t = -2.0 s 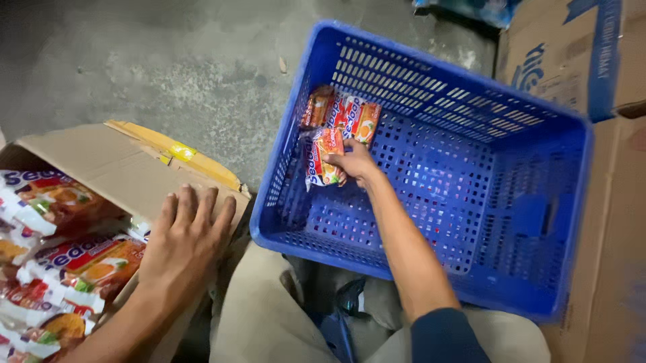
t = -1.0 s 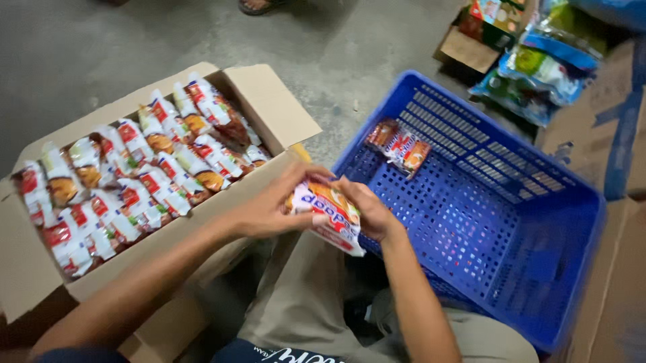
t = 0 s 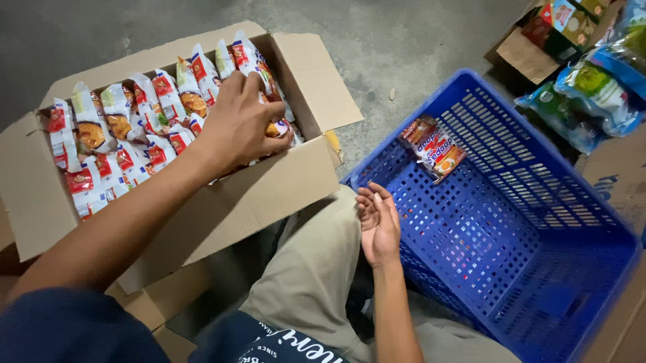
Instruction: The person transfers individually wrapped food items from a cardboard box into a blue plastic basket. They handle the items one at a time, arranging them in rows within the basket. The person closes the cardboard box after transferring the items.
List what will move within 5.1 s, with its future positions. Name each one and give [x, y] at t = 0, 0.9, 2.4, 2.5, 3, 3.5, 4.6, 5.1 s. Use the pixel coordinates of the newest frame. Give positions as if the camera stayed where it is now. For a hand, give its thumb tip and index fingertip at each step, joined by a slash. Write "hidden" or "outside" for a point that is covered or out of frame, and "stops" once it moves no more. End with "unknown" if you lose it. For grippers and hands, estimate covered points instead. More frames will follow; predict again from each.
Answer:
orange and white noodle packet: [442, 153] [442, 153] [442, 153] [442, 153] [442, 153] [443, 154] [365, 172] [296, 152]
left hand: [288, 127]/[272, 117] [299, 119]/[281, 100] [303, 111]/[268, 110] [297, 101]/[264, 110] [337, 161]/[358, 133] [340, 158]/[342, 138] [360, 219]/[349, 161] [305, 185]/[288, 140]
right hand: [377, 197]/[373, 186] [379, 198]/[374, 186] [394, 209]/[386, 198] [419, 210]/[405, 199] [434, 185]/[431, 185] [432, 155]/[435, 175] [344, 191]/[369, 170] [343, 188]/[312, 165]

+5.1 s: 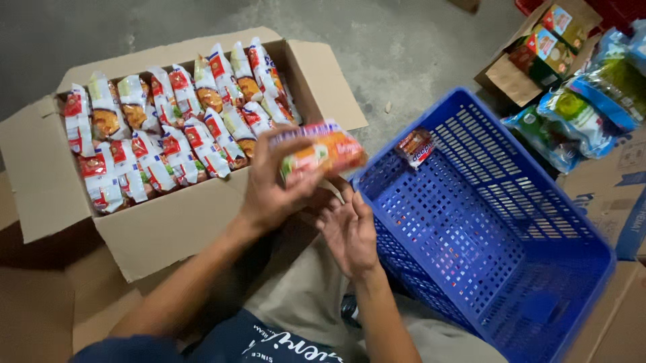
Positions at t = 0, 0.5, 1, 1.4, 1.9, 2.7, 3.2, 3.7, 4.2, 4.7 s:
orange and white noodle packet: [318, 153] [286, 75] [296, 82] [296, 84] [288, 68] stops
orange and white noodle packet: [416, 147] [416, 147] [416, 147] [416, 147] [416, 147] [416, 147] [418, 151] [451, 129] [389, 144] [331, 174]
left hand: [323, 185]/[309, 142] [294, 93]/[298, 71] [305, 98]/[324, 42] [304, 100]/[324, 38] [307, 115]/[290, 52] [323, 113]/[297, 51] [310, 118]/[291, 54] [309, 115]/[291, 48] [298, 104]/[295, 63] [326, 179]/[341, 128]
right hand: [357, 191]/[327, 167] [356, 223]/[334, 210] [351, 224]/[333, 209] [352, 225]/[333, 210] [351, 225]/[336, 211] [423, 169]/[420, 174] [409, 154]/[415, 159] [447, 148]/[458, 146] [415, 132]/[419, 119] [371, 110]/[365, 107]

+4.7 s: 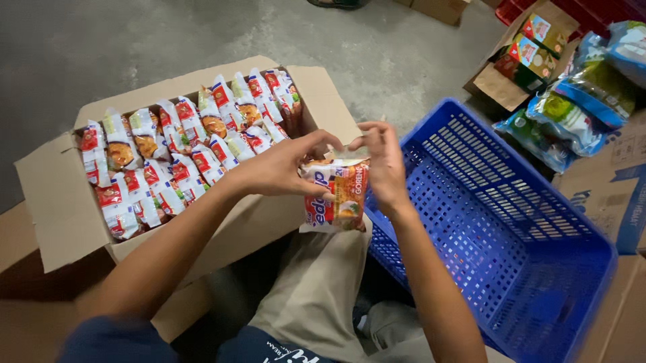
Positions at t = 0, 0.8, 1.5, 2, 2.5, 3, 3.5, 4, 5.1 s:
orange and white noodle packet: [335, 192] [306, 131] [308, 144] [308, 144] [308, 144] [308, 144] [308, 144] [308, 144] hidden
cardboard noodle box with red and blue print: [192, 161] [192, 161] [192, 161] [192, 161] [192, 161] [192, 161] [192, 161] [230, 154] [230, 158]
left hand: [331, 196]/[342, 148] [321, 154]/[301, 115] [332, 176]/[323, 112] [323, 126]/[321, 92] [307, 120]/[287, 84] [318, 127]/[294, 87] outside [101, 250]/[85, 167] [131, 155]/[129, 126]
right hand: [368, 129]/[362, 126] [382, 204]/[381, 197] [380, 212]/[378, 206] [380, 214]/[379, 210] [379, 215]/[378, 212] [382, 212]/[382, 208] [364, 158]/[351, 159] [346, 123]/[310, 108] [271, 134]/[266, 109]

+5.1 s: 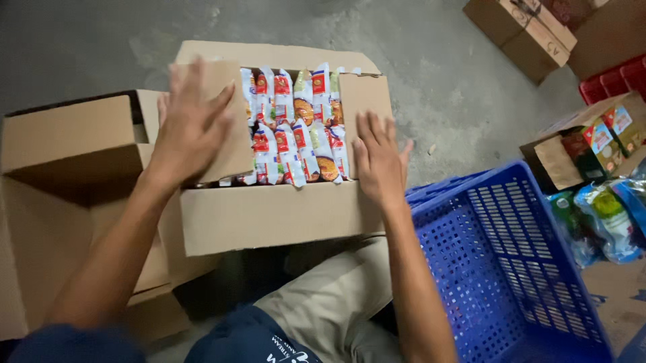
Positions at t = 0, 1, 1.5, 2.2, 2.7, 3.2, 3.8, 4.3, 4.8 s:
left hand: [230, 113]/[235, 84] [193, 75]/[187, 54] [217, 82]/[188, 45] [208, 85]/[191, 53] [175, 80]/[200, 103] [205, 122]/[205, 108] [210, 126]/[226, 120] [206, 129]/[216, 122] [199, 128]/[211, 117]
right hand: [358, 140]/[360, 113] [320, 189]/[367, 156] [316, 189]/[353, 175] [360, 169]/[362, 166] [382, 125]/[399, 118] [378, 113]/[380, 130] [367, 118]/[380, 87] [359, 157]/[375, 132] [352, 148]/[379, 123]

